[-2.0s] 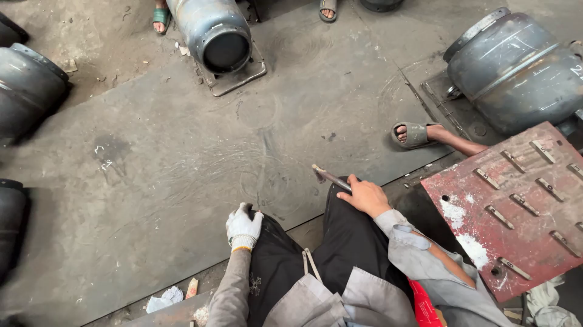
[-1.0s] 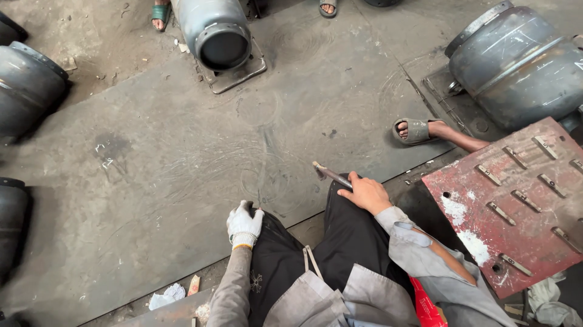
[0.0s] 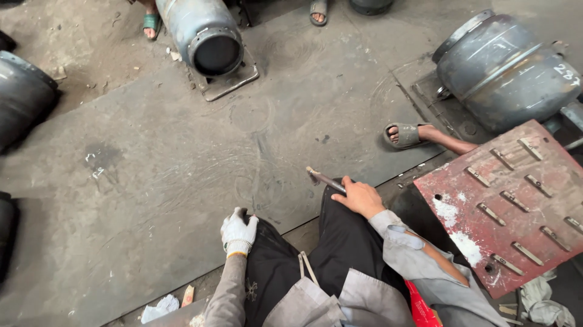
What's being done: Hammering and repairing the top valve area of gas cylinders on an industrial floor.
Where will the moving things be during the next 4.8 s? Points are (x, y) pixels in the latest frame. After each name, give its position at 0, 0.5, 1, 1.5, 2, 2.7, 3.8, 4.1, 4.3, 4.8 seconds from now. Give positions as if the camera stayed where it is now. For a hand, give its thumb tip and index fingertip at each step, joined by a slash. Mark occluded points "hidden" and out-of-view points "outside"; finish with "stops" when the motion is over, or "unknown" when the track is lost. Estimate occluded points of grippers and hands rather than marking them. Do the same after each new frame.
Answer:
small metal hammer: (326, 181) (327, 180) (326, 180) (326, 180) (326, 180) (324, 179) (343, 157) (369, 142) (370, 146) (373, 156)
left hand: (254, 217)/(245, 210) (255, 216)/(245, 210) (255, 217)/(245, 210) (255, 217)/(245, 210) (255, 217)/(245, 210) (86, 227)/(104, 222) (166, 254)/(180, 237) outside outside (347, 59)/(334, 37)
right hand: (334, 197)/(345, 184) (334, 197)/(346, 184) (333, 197)/(346, 184) (334, 197)/(345, 184) (333, 197)/(345, 184) (330, 195)/(342, 182) (354, 169)/(350, 174) (363, 149)/(369, 155) (365, 169)/(369, 173) (361, 168)/(368, 168)

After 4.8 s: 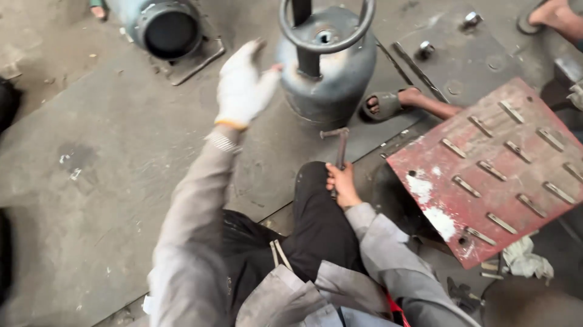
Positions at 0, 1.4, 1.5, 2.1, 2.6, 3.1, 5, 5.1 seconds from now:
small metal hammer: (341, 150) (422, 189) (404, 173) hidden hidden (337, 127) hidden hidden
grey steel gas cylinder: (325, 64) (309, 121) (311, 104) (299, 153) (324, 127) stops
small steel stamping punch: hidden outside outside outside outside outside outside (199, 271)
small steel stamping punch: hidden outside outside outside (200, 299) hidden (214, 274) (214, 274)
left hand: (279, 66)/(259, 41) (348, 109)/(334, 113) (341, 100)/(332, 101) (264, 184)/(253, 176) (208, 312)/(196, 300) (271, 123)/(268, 118) (214, 283)/(205, 282) (209, 281)/(199, 280)
right hand: (328, 165)/(336, 162) (414, 225)/(414, 206) (397, 209)/(398, 189) unknown

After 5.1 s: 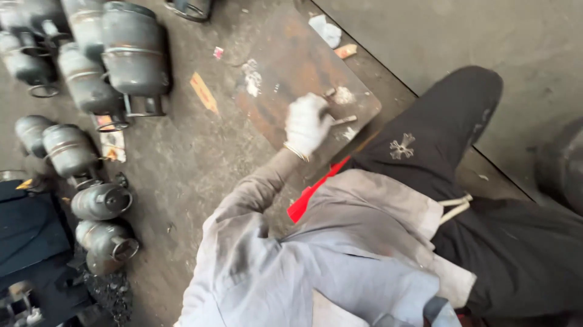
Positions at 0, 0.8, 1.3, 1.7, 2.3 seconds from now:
small steel stamping punch: (327, 94) outside outside outside hidden
left hand: (332, 119)/(329, 106) outside outside outside (343, 114)/(345, 96)
right hand: (547, 174)/(572, 132) outside outside outside outside

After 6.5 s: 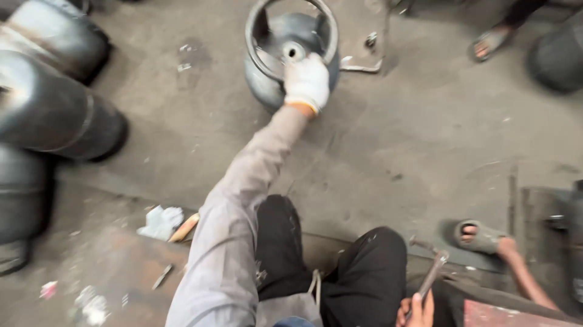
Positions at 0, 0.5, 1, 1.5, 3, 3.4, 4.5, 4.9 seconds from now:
small metal hammer: (432, 272) (446, 302) (458, 293) (371, 247) (409, 252) (469, 253) (425, 267) (413, 270)
grey steel gas cylinder: (291, 62) (313, 179) (334, 196) (310, 216) (357, 204) stops
small steel stamping punch: (163, 277) (163, 277) (163, 277) (163, 277) (163, 277) (163, 277) (178, 250) (257, 222)
small steel stamping punch: hidden hidden (214, 302) hidden (365, 199) (365, 201) (202, 296) (202, 296)
left hand: (318, 71)/(316, 68) (339, 264)/(336, 233) (292, 174)/(295, 166) (263, 236)/(265, 218) (370, 208)/(370, 199) (366, 214)/(369, 201) (170, 279)/(170, 266) (344, 204)/(344, 194)
right hand: (417, 296)/(429, 283) (420, 324)/(439, 308) outside/(461, 316) (372, 294)/(385, 263) (406, 300)/(419, 274) outside (394, 311)/(410, 283) (408, 318)/(421, 286)

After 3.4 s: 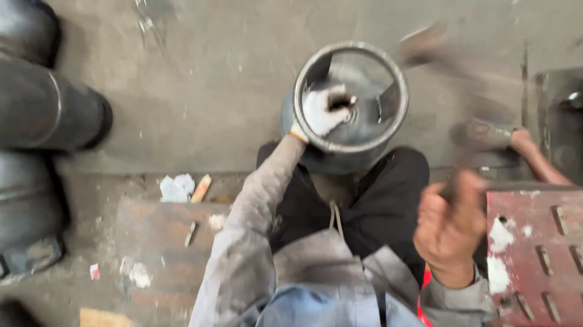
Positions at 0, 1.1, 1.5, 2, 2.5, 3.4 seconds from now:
small metal hammer: (455, 100) (414, 138) (403, 148) (406, 124) (528, 217) (450, 150)
small steel stamping punch: (190, 233) (187, 208) (251, 162) (350, 93) (357, 90) hidden
small steel stamping punch: (348, 100) (223, 235) stops
left hand: (348, 109)/(349, 96) (177, 227)/(173, 216) (324, 106)/(322, 97) (352, 99)/(354, 87) (357, 99)/(353, 87) (241, 187)/(219, 174)
right hand: (435, 201)/(475, 181) (389, 192)/(401, 160) (406, 195)/(414, 161) (408, 174)/(418, 141) (455, 219)/(445, 219) (436, 174)/(459, 155)

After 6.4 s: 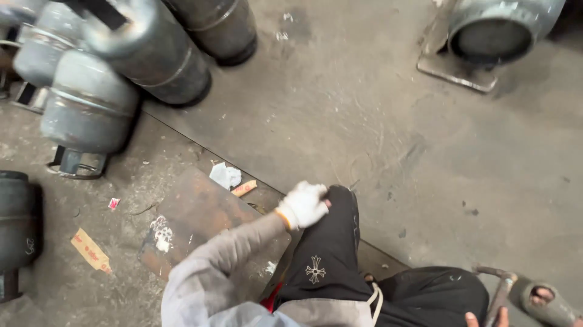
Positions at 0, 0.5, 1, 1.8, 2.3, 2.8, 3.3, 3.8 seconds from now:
small metal hammer: (500, 295) (444, 266) (461, 277) (463, 281) stops
left hand: (329, 206)/(325, 191) (350, 224)/(342, 193) (343, 215)/(329, 192) (344, 214)/(331, 191) (341, 211)/(329, 189) stops
right hand: (472, 308)/(506, 307) (444, 291)/(452, 270) (453, 302)/(470, 284) (453, 303)/(470, 288) (449, 302)/(468, 286) stops

